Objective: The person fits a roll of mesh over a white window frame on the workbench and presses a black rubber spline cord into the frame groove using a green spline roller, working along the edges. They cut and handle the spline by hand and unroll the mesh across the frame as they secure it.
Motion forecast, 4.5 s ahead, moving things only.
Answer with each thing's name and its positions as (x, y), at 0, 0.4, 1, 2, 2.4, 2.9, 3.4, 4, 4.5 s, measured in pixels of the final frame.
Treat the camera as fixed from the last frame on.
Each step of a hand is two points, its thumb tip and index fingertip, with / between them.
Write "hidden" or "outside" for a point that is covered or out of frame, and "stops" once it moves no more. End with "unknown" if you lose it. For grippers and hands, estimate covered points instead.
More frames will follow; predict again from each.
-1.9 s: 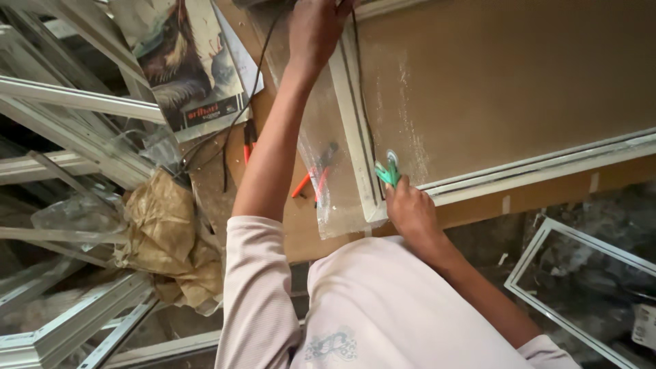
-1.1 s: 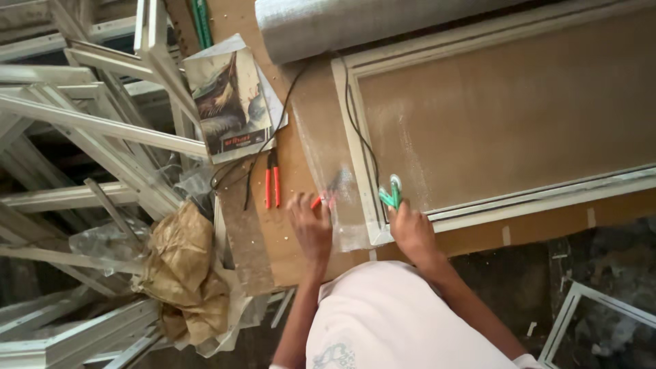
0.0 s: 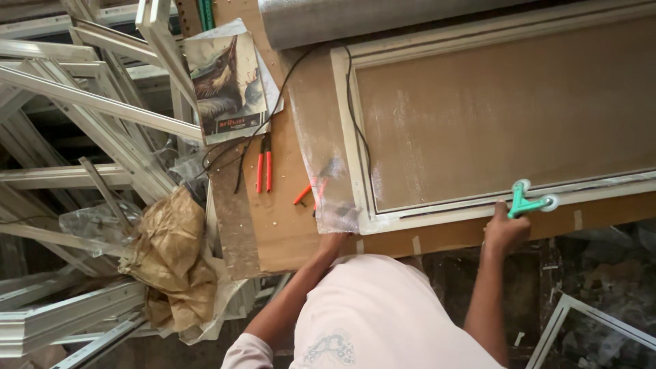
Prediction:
green spline roller: (525, 203) (535, 201) (573, 207) (577, 206) (578, 205) (579, 205) (579, 205) (406, 210) (386, 197)
left hand: (349, 212)/(349, 203) (355, 213)/(357, 211) (305, 136)/(305, 138) (321, 113)/(311, 111) (362, 72)/(360, 74) (358, 56)/(356, 50) (360, 57)/(359, 50) (360, 64)/(358, 57) (359, 62)/(359, 57)
right hand: (501, 199)/(506, 216) (512, 193)/(518, 208) (559, 192)/(569, 197) (561, 192)/(562, 200) (563, 192)/(562, 200) (565, 191)/(564, 201) (565, 190)/(567, 199) (405, 219)/(409, 223) (384, 208)/(393, 211)

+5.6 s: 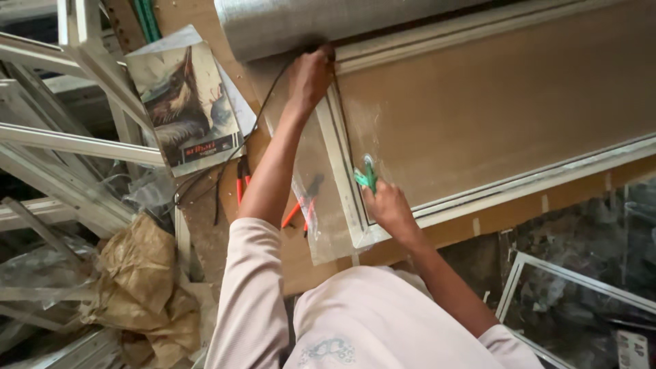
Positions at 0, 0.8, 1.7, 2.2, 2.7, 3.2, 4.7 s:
green spline roller: (367, 178) (380, 210) (388, 206) (367, 188) (364, 187) (369, 187) (362, 164)
long black spline cord: (333, 64) (297, 100) (297, 100) (315, 104) (328, 70) (329, 64) (329, 64)
left hand: (336, 61)/(333, 54) (367, 242)/(362, 221) (359, 243)/(353, 240) (314, 93)/(310, 93) (334, 67)/(328, 64) (337, 64)/(329, 60) (341, 63)/(328, 58)
right hand: (365, 188)/(374, 194) (376, 217)/(385, 219) (382, 215)/(393, 220) (365, 197)/(374, 195) (365, 198)/(371, 195) (367, 197)/(376, 197) (362, 175)/(377, 161)

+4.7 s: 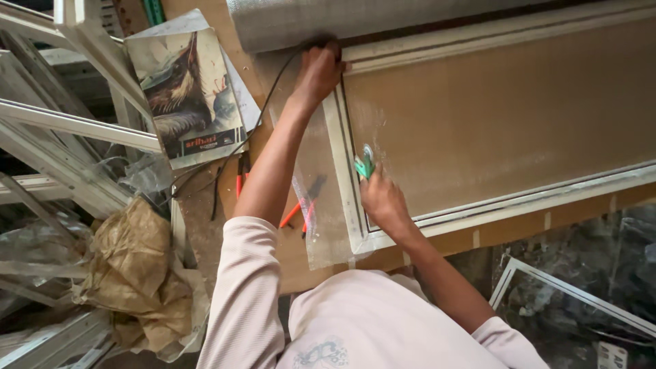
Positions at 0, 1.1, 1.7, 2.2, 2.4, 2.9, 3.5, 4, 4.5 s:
green spline roller: (365, 167) (360, 119) (358, 115) (357, 92) (355, 92) (352, 79) (353, 71) (367, 134) (377, 224)
left hand: (352, 61)/(340, 55) (352, 62)/(341, 58) (349, 57)/(341, 51) (344, 85)/(333, 76) (355, 148)/(344, 123) (359, 157)/(348, 129) (359, 156)/(346, 125) (346, 154)/(337, 124) (337, 154)/(335, 122)
right hand: (365, 179)/(380, 165) (357, 133)/(375, 116) (354, 128)/(372, 110) (352, 105)/(369, 83) (351, 107)/(369, 88) (351, 95)/(368, 75) (350, 86)/(364, 71) (362, 144)/(374, 133) (376, 238)/(390, 222)

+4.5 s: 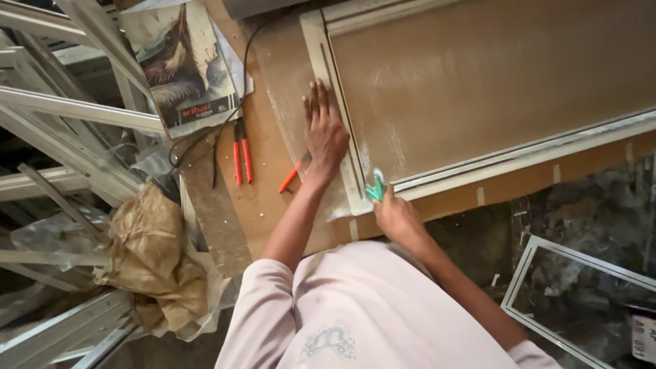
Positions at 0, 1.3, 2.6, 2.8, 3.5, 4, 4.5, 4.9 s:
green spline roller: (377, 190) (409, 215) (399, 205) (397, 201) (390, 223) (392, 216) (334, 242) (301, 221)
short black spline piece: (290, 192) (290, 192) (290, 192) (290, 192) hidden hidden (257, 203) hidden
left hand: (331, 119)/(327, 86) (283, 222)/(274, 207) (283, 222)/(278, 214) (285, 222)/(280, 215) (299, 196)/(284, 185) (288, 192)/(285, 186) (261, 193)/(259, 188) (234, 202)/(233, 195)
right hand: (376, 203)/(390, 187) (406, 221)/(407, 214) (396, 206)/(399, 192) (405, 205)/(400, 192) (387, 226)/(393, 217) (384, 216)/(395, 210) (343, 249)/(333, 223) (308, 257)/(295, 228)

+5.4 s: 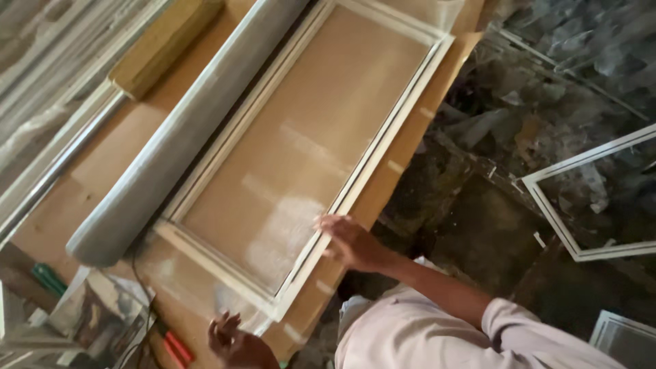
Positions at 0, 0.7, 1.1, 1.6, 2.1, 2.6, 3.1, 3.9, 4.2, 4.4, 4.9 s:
green spline roller: (245, 359) (288, 336) hidden hidden hidden hidden hidden hidden hidden hidden hidden
small cream-handled knife: hidden outside outside outside outside outside (466, 28) (468, 23) (468, 22) (467, 26) (465, 32)
short black spline piece: hidden hidden hidden hidden hidden hidden (448, 38) (452, 35) (453, 31) (456, 28) (459, 30)
left hand: (222, 322)/(216, 318) (454, 203)/(449, 194) (464, 165)/(459, 159) (447, 128)/(449, 121) (464, 63)/(460, 62) (469, 32)/(464, 25) (456, 43)/(444, 41) (455, 35)/(448, 37) (458, 32)/(451, 34) (459, 32)/(454, 30) (459, 27)/(455, 27)
right hand: (327, 253)/(319, 228) (476, 196)/(474, 184) (478, 155)/(477, 152) (458, 106)/(458, 104) outside (465, 6)/(470, 4) (464, 40)/(456, 32) (466, 35)/(459, 29) (467, 33)/(459, 29) (465, 37)/(456, 32) (465, 42)/(455, 39)

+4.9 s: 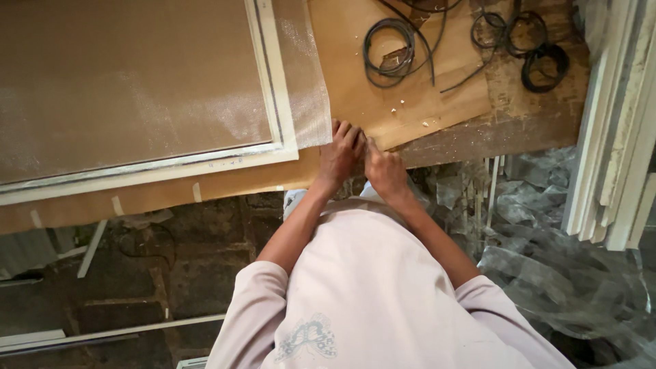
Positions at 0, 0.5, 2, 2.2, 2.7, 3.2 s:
small cream-handled knife: (369, 148) (373, 157) (369, 162) (366, 157) (362, 154) (370, 160)
right hand: (369, 152)/(370, 138) (373, 160)/(376, 151) (369, 168)/(370, 156) (367, 163)/(369, 150) (363, 159)/(364, 145) (372, 166)/(373, 154)

